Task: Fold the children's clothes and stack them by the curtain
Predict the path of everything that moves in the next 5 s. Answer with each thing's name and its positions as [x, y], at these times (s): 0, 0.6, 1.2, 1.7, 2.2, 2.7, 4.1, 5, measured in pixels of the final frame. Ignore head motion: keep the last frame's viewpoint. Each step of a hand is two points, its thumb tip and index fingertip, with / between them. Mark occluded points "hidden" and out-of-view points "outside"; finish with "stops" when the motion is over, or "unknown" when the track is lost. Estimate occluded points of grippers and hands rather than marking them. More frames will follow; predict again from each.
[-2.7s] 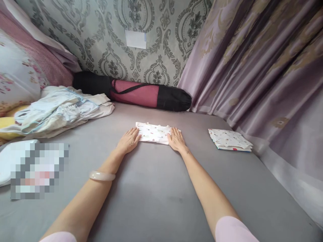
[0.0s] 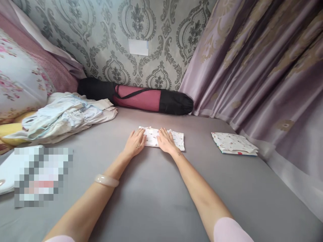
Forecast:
folded white speckled baby garment: [161, 138] [161, 138] [161, 138] [162, 138] [165, 136] [161, 161] [158, 159] [158, 159]
left hand: [145, 136]/[146, 130] [159, 137]/[157, 132] [151, 135]/[148, 129] [145, 129]/[148, 127] [149, 126]/[146, 124] [130, 171]/[141, 171] [146, 156]/[141, 145] [134, 158]/[137, 149]
right hand: [157, 136]/[159, 130] [162, 138]/[161, 132] [171, 137]/[173, 132] [178, 135]/[178, 131] [185, 133]/[182, 130] [192, 173]/[180, 174] [172, 156]/[174, 147] [173, 157]/[174, 148]

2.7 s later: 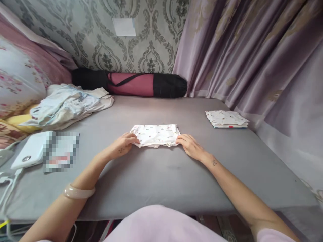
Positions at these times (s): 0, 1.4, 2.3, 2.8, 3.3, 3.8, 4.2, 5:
left hand: [131, 145]/[140, 145] [144, 134]/[139, 126] [134, 137]/[136, 130] [132, 134]/[134, 130] [129, 134]/[133, 133] [127, 133]/[131, 132] [134, 135]/[137, 128] [139, 141]/[140, 135]
right hand: [184, 144]/[174, 145] [167, 132]/[169, 126] [168, 133]/[170, 126] [151, 135]/[151, 126] [149, 135]/[149, 128] [130, 135]/[135, 126] [135, 134]/[136, 127] [165, 144]/[162, 136]

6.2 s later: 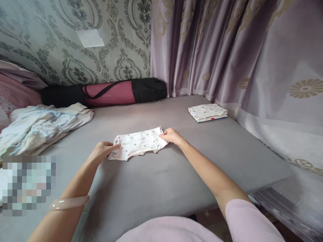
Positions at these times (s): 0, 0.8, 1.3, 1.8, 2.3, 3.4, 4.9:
folded white speckled baby garment: [138, 143] [175, 131] [209, 114] [210, 107] [204, 112] stops
white baby shirt with blue trim: [43, 124] hidden hidden hidden hidden hidden [22, 126]
left hand: [122, 147]/[117, 149] [165, 121]/[159, 122] [198, 109]/[196, 109] [201, 107]/[197, 109] [191, 114]/[187, 111] [165, 128]/[166, 123] [32, 137]/[29, 133]
right hand: [160, 137]/[163, 140] [196, 132]/[196, 131] [232, 113]/[228, 111] [229, 103]/[225, 98] [221, 105]/[219, 104] [193, 112]/[195, 108] [158, 125]/[161, 121]

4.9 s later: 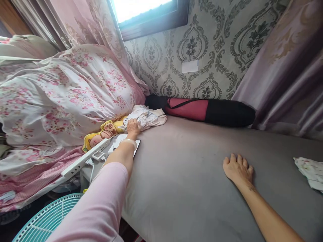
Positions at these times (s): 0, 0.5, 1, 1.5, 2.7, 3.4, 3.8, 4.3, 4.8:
white baby shirt with blue trim: [141, 118] [148, 116] [190, 132] [216, 138] [220, 171] [220, 165] [219, 174] [215, 171] [224, 158]
left hand: [138, 124]/[137, 121] [147, 110]/[145, 113] [179, 95]/[174, 89] [218, 114]/[217, 97] [203, 147]/[200, 146] [204, 142]/[199, 142] [204, 146]/[198, 148] [203, 140]/[198, 141] [205, 122]/[200, 122]
right hand: [228, 159]/[233, 156] [228, 159]/[233, 155] [233, 157]/[233, 154] [213, 153]/[216, 146] [235, 164]/[231, 166] [236, 158]/[232, 159] [279, 177]/[269, 180] [249, 153]/[244, 155] [285, 147]/[266, 141]

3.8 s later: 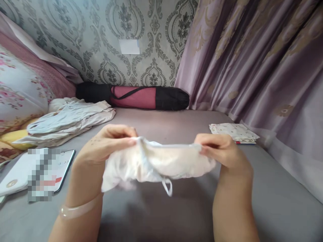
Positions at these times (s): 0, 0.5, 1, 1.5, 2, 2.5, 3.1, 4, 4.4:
white baby shirt with blue trim: [156, 163] [159, 157] [160, 147] [163, 145] [163, 138] [162, 175] [158, 162] [159, 151] [160, 150]
left hand: [139, 141]/[136, 143] [145, 131]/[143, 133] [134, 113]/[133, 113] [143, 115]/[140, 115] [139, 106]/[135, 107] [124, 118]/[123, 120] [145, 135]/[144, 136] [164, 129]/[163, 129] [167, 130]/[166, 132]
right hand: [195, 149]/[192, 151] [181, 132]/[179, 134] [196, 124]/[188, 121] [190, 122]/[186, 121] [194, 112]/[191, 112] [205, 125]/[197, 123] [172, 137]/[173, 139] [171, 126]/[174, 130] [180, 124]/[182, 135]

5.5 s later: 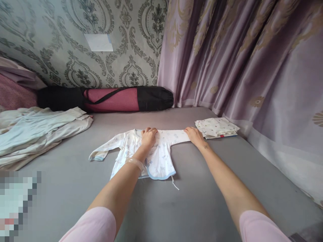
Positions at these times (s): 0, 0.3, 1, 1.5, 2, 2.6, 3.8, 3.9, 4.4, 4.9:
left hand: [152, 136]/[159, 133] [153, 136]/[159, 133] [109, 142]/[107, 138] [106, 151]/[102, 151] [90, 154]/[99, 149] [95, 145]/[91, 148] [88, 141]/[89, 141] [88, 142]/[85, 141] [118, 181]/[115, 172] [107, 183]/[110, 168]
right hand: [185, 131]/[185, 132] [187, 132]/[187, 133] [152, 131]/[150, 132] [139, 137]/[140, 138] [144, 135]/[142, 133] [125, 141]/[132, 133] [124, 141]/[127, 133] [127, 137]/[129, 131] [144, 166]/[147, 162] [152, 169]/[149, 165]

